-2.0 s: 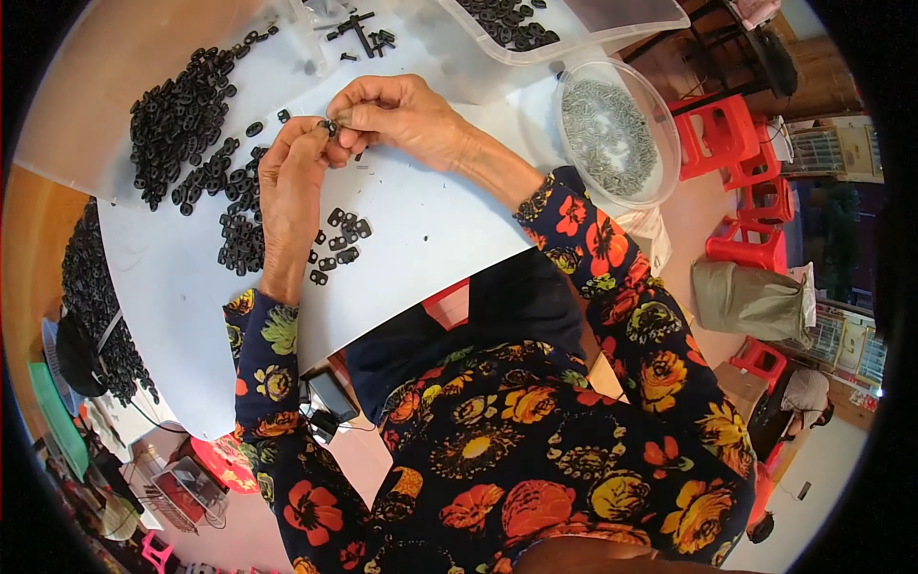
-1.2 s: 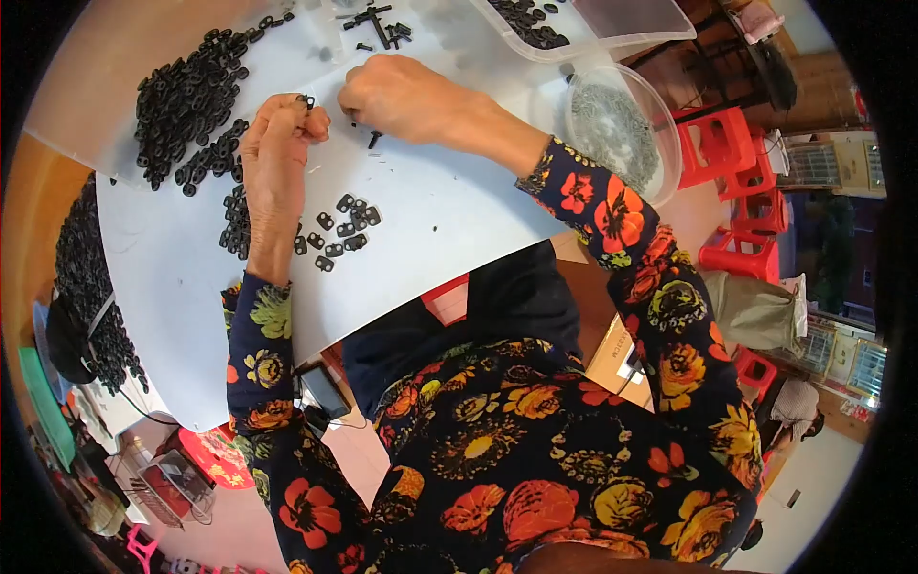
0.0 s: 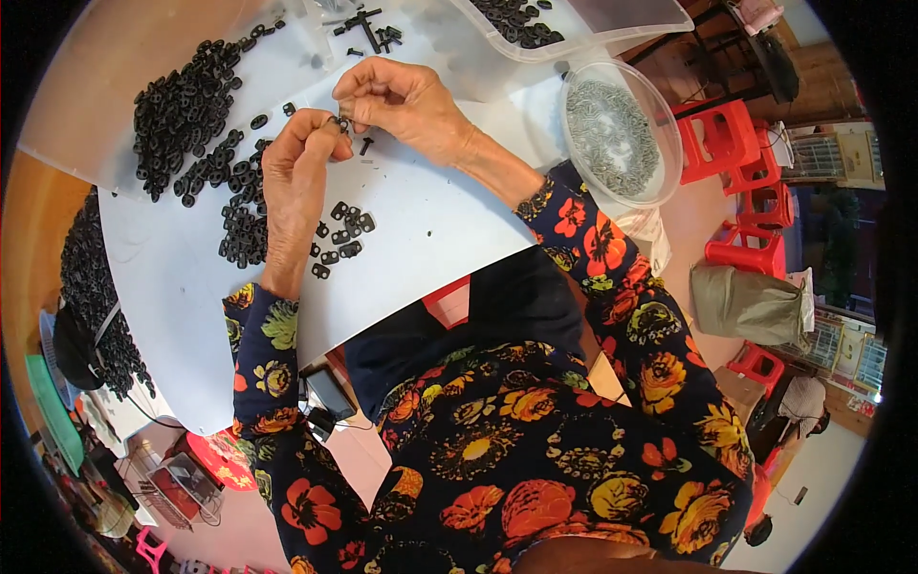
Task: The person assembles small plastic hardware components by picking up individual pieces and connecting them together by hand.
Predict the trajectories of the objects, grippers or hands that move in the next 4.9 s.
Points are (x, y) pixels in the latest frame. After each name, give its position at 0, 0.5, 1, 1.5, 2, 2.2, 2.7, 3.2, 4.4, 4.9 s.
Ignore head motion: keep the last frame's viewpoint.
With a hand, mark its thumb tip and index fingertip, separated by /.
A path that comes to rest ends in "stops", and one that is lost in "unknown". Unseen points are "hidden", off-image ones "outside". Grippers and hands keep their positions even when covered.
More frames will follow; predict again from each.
small black plastic cord-lock insert: (341, 125) (341, 120) (342, 121) (340, 119) (345, 95) (349, 96) (345, 101) (345, 102) (335, 121) (334, 128)
black oval cord-lock shell: (260, 122) (260, 122) (260, 122) (260, 122) (260, 122) (260, 122) (266, 121) (269, 118) (317, 110) (322, 114)
left hand: (330, 126)/(341, 132) (330, 124)/(341, 127) (338, 127)/(342, 132) (340, 123)/(346, 128) (258, 110)/(271, 116) (225, 113)/(232, 107) (260, 122)/(263, 117) (258, 123)/(263, 114) (306, 117)/(320, 118) (311, 117)/(326, 123)
right hand: (349, 109)/(341, 98) (346, 108)/(335, 103) (340, 106)/(343, 120) (337, 108)/(343, 116) (351, 92)/(348, 99) (358, 93)/(352, 96) (354, 100)/(349, 100) (351, 99)/(347, 101) (346, 113)/(332, 97) (346, 124)/(329, 101)

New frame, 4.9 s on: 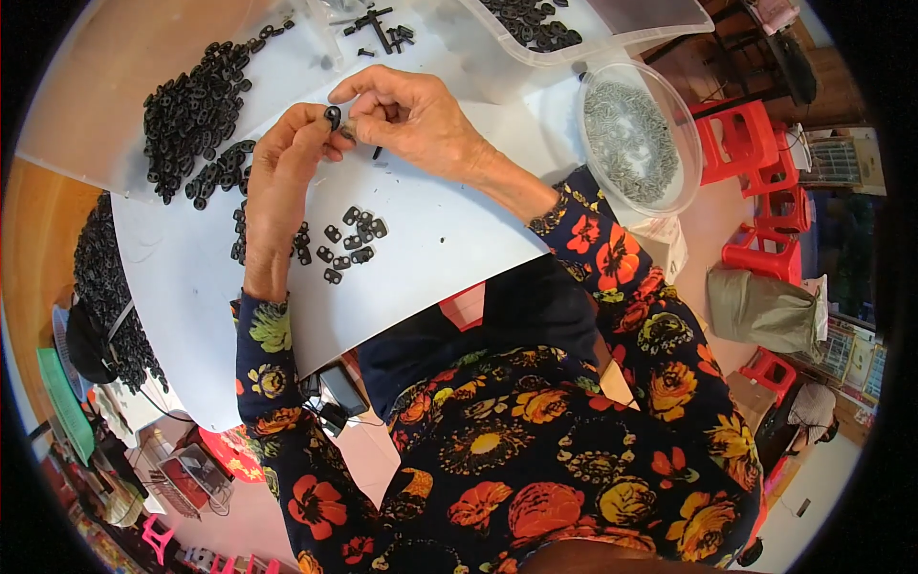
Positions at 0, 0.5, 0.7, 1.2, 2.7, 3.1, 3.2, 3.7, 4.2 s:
black oval cord-lock shell: (333, 116) (327, 111) (325, 117) (327, 119) (347, 127) (356, 127) (356, 128) (353, 124) hidden
left hand: (322, 119)/(338, 124) (320, 120)/(328, 118) (311, 118)/(334, 122) (312, 118)/(333, 126) (328, 114)/(354, 134) (337, 117)/(359, 143) (335, 118)/(356, 145) (333, 115)/(354, 144) (287, 101)/(315, 138)
right hand: (358, 126)/(340, 103) (362, 118)/(346, 97) (359, 120)/(344, 98) (358, 124)/(344, 105) (350, 150)/(348, 118) (352, 145)/(361, 125) (351, 143)/(366, 125) (354, 140)/(359, 125) outside

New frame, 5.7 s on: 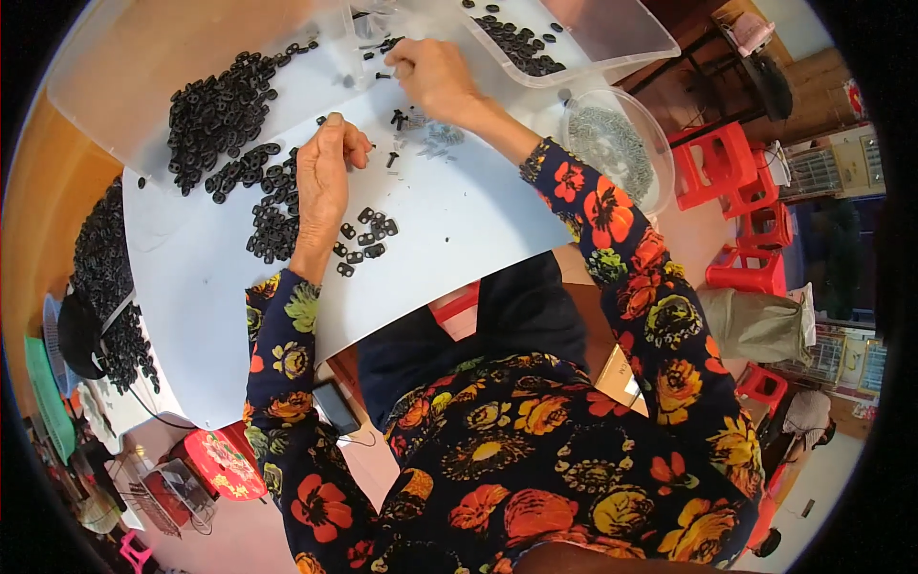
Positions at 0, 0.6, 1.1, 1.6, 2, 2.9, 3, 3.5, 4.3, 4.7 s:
small black plastic cord-lock insert: (321, 121) (321, 121) (321, 121) (321, 121) (321, 121) (321, 121) (322, 121) (323, 124) (384, 128) (376, 132)
black oval cord-lock shell: hidden hidden hidden hidden (276, 148) (345, 150) (348, 147) (348, 147) hidden hidden
left hand: (335, 115)/(355, 154) (329, 116)/(352, 159) (337, 119)/(355, 159) (263, 118)/(267, 117) (266, 151)/(271, 137) (333, 148)/(336, 137) (327, 147)/(332, 135) (316, 130)/(313, 127) (366, 129)/(376, 130) (366, 138)/(374, 138)
right hand: (403, 63)/(396, 60) (445, 116)/(436, 103) (419, 101)/(422, 102) (390, 127)/(385, 121) (381, 149)/(374, 140) (398, 118)/(383, 121) (396, 118)/(381, 121) (385, 126)/(374, 127) (390, 111)/(383, 108) (382, 133)/(372, 134)

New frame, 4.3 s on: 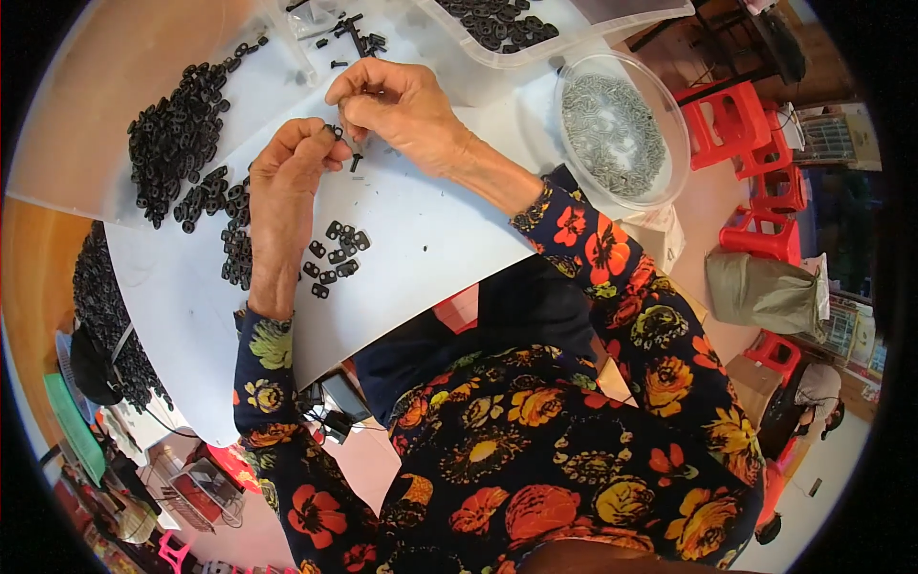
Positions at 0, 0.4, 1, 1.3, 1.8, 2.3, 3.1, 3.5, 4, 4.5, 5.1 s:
left hand: (321, 132)/(333, 131) (323, 142)/(332, 140) (323, 146)/(328, 149) (318, 147)/(321, 145) (323, 146)/(326, 142) (320, 144)/(323, 141) (321, 146)/(324, 140) (321, 145)/(323, 139) (321, 146)/(325, 141) (326, 144)/(328, 140) (331, 147)/(335, 144)
right hand: (343, 109)/(335, 106) (339, 134)/(328, 136) (344, 137)/(336, 137) (348, 127)/(338, 124) (336, 116)/(332, 105) (331, 121)/(329, 110) (335, 122)/(329, 110) (336, 119)/(329, 108) (333, 122)/(328, 113) (334, 124)/(330, 115) (332, 128)/(337, 136)

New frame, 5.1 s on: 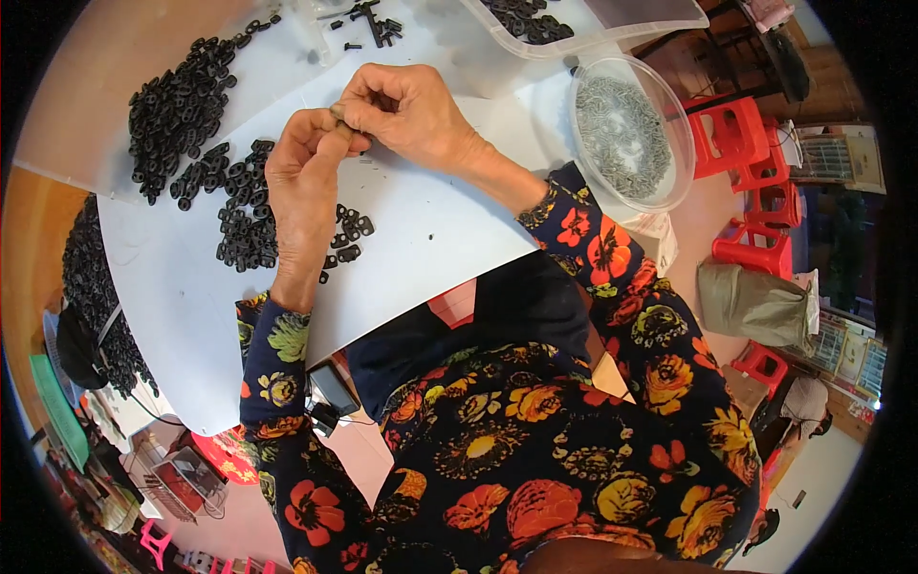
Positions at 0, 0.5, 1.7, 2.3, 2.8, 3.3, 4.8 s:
small black plastic cord-lock insert: (341, 123) (348, 124) (354, 83) (350, 96) (337, 122) (337, 119) (347, 88)
black oval cord-lock shell: hidden hidden (312, 133) (306, 130) (327, 115) (329, 117) (317, 118)
left hand: (341, 128)/(346, 125) (337, 132)/(346, 123) (281, 105)/(301, 98) (310, 134)/(304, 122) (314, 108)/(330, 142) (329, 118)/(332, 140) (312, 130)/(312, 124)
right hand: (344, 109)/(348, 118) (349, 107)/(349, 112) (356, 75)/(353, 76) (348, 85)/(341, 88) (351, 120)/(333, 109) (353, 121)/(332, 110) (354, 74)/(349, 88)

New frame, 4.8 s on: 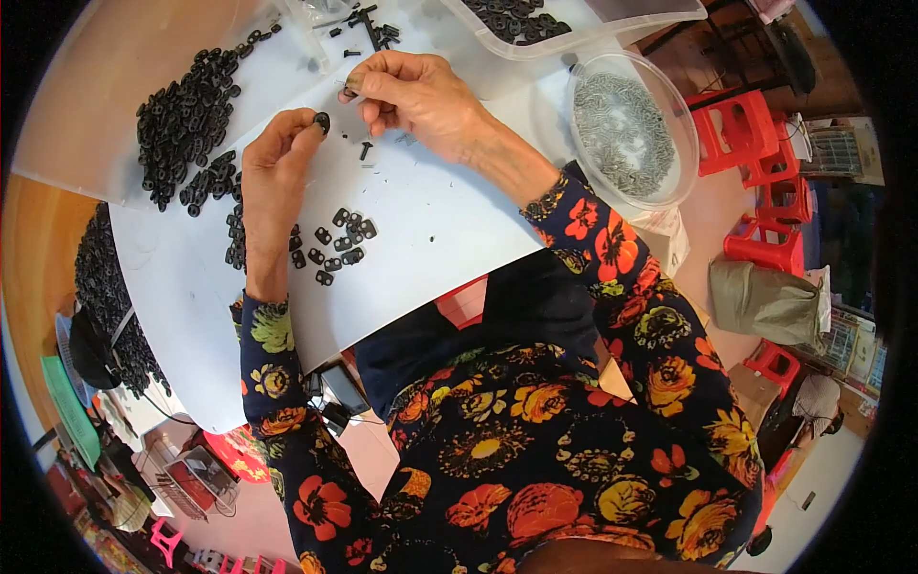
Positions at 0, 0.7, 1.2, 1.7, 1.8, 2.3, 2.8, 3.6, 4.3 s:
small black plastic cord-lock insert: (349, 93) (347, 99) (343, 100) (351, 87) (351, 85) (335, 119) (336, 133) (336, 138) (336, 109)
black oval cord-lock shell: (321, 122) (342, 116) (328, 122) (335, 120) (330, 118) (314, 117) (315, 121) (311, 124) (337, 125)
left hand: (317, 134)/(317, 129) (333, 124)/(348, 109) (323, 126)/(329, 111) (320, 124)/(340, 120) (318, 123)/(338, 118) (304, 118)/(326, 118) (300, 117)/(324, 126) (293, 119)/(317, 126) (316, 121)/(333, 127)
right hand: (354, 79)/(351, 93) (355, 82)/(347, 95) (350, 85)/(343, 96) (357, 74)/(349, 84) (360, 74)/(352, 84) (343, 113)/(344, 121) (340, 127)/(351, 134) (342, 131)/(353, 139) (345, 100)/(347, 110)

